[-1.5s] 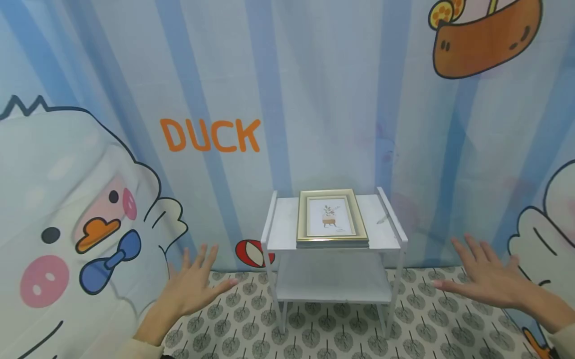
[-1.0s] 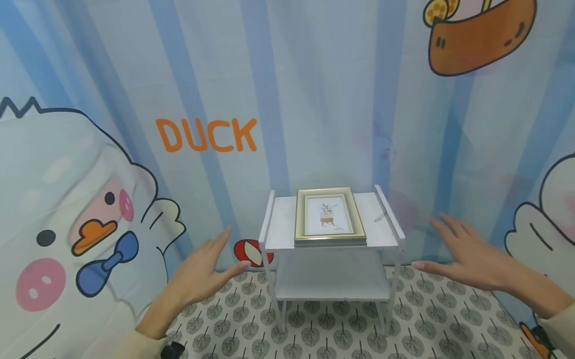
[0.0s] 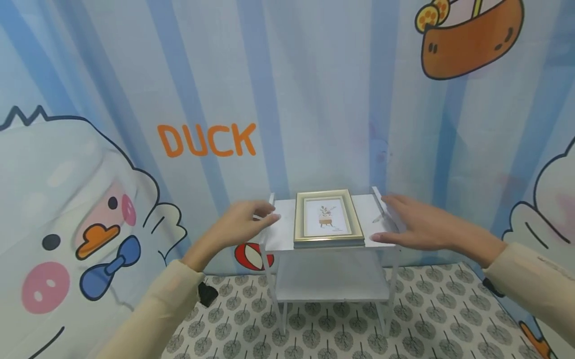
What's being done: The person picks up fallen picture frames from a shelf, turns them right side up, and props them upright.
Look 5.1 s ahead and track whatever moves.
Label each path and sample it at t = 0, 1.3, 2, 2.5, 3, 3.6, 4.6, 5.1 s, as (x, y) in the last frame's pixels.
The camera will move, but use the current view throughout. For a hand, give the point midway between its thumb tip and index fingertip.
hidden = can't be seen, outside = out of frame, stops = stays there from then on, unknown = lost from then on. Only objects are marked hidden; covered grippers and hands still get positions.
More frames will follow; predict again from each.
gold picture frame with plant print: (327, 216) (326, 218) (326, 217) (327, 208) (324, 199) (325, 191) stops
left hand: (279, 211) (296, 205) (297, 210) (301, 201) (298, 183) (295, 179) (291, 182) (291, 184)
right hand: (369, 211) (338, 206) (341, 203) (341, 190) (343, 183) (348, 172) stops

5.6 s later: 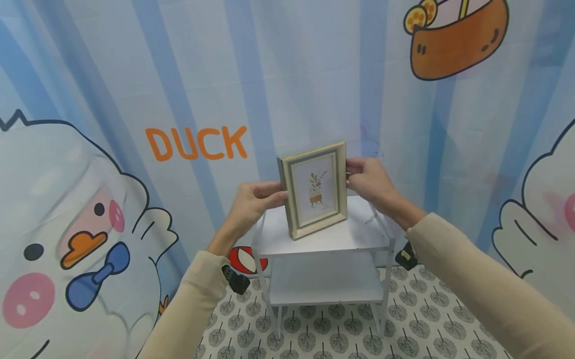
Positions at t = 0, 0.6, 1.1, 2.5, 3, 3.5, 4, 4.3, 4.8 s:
gold picture frame with plant print: (315, 189) (321, 192) (329, 193) (334, 192) (332, 193) (328, 195) (320, 195) (315, 196) (313, 197)
left hand: (288, 189) (308, 197) (325, 195) (332, 196) (319, 201) (313, 211) (299, 210) (293, 212) (290, 213)
right hand: (342, 171) (336, 167) (331, 165) (318, 149) (316, 148) (308, 148) (294, 152) (285, 156) (280, 157)

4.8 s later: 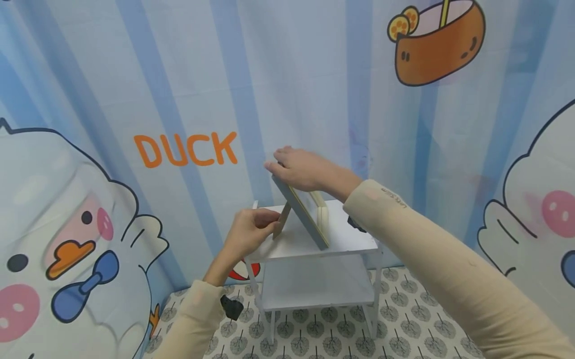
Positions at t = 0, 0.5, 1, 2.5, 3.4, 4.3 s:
left hand: (282, 218) (282, 212) (300, 215) (281, 206) (278, 198) (277, 198)
right hand: (271, 161) (278, 152) (301, 162) (317, 186) (332, 193) (333, 193)

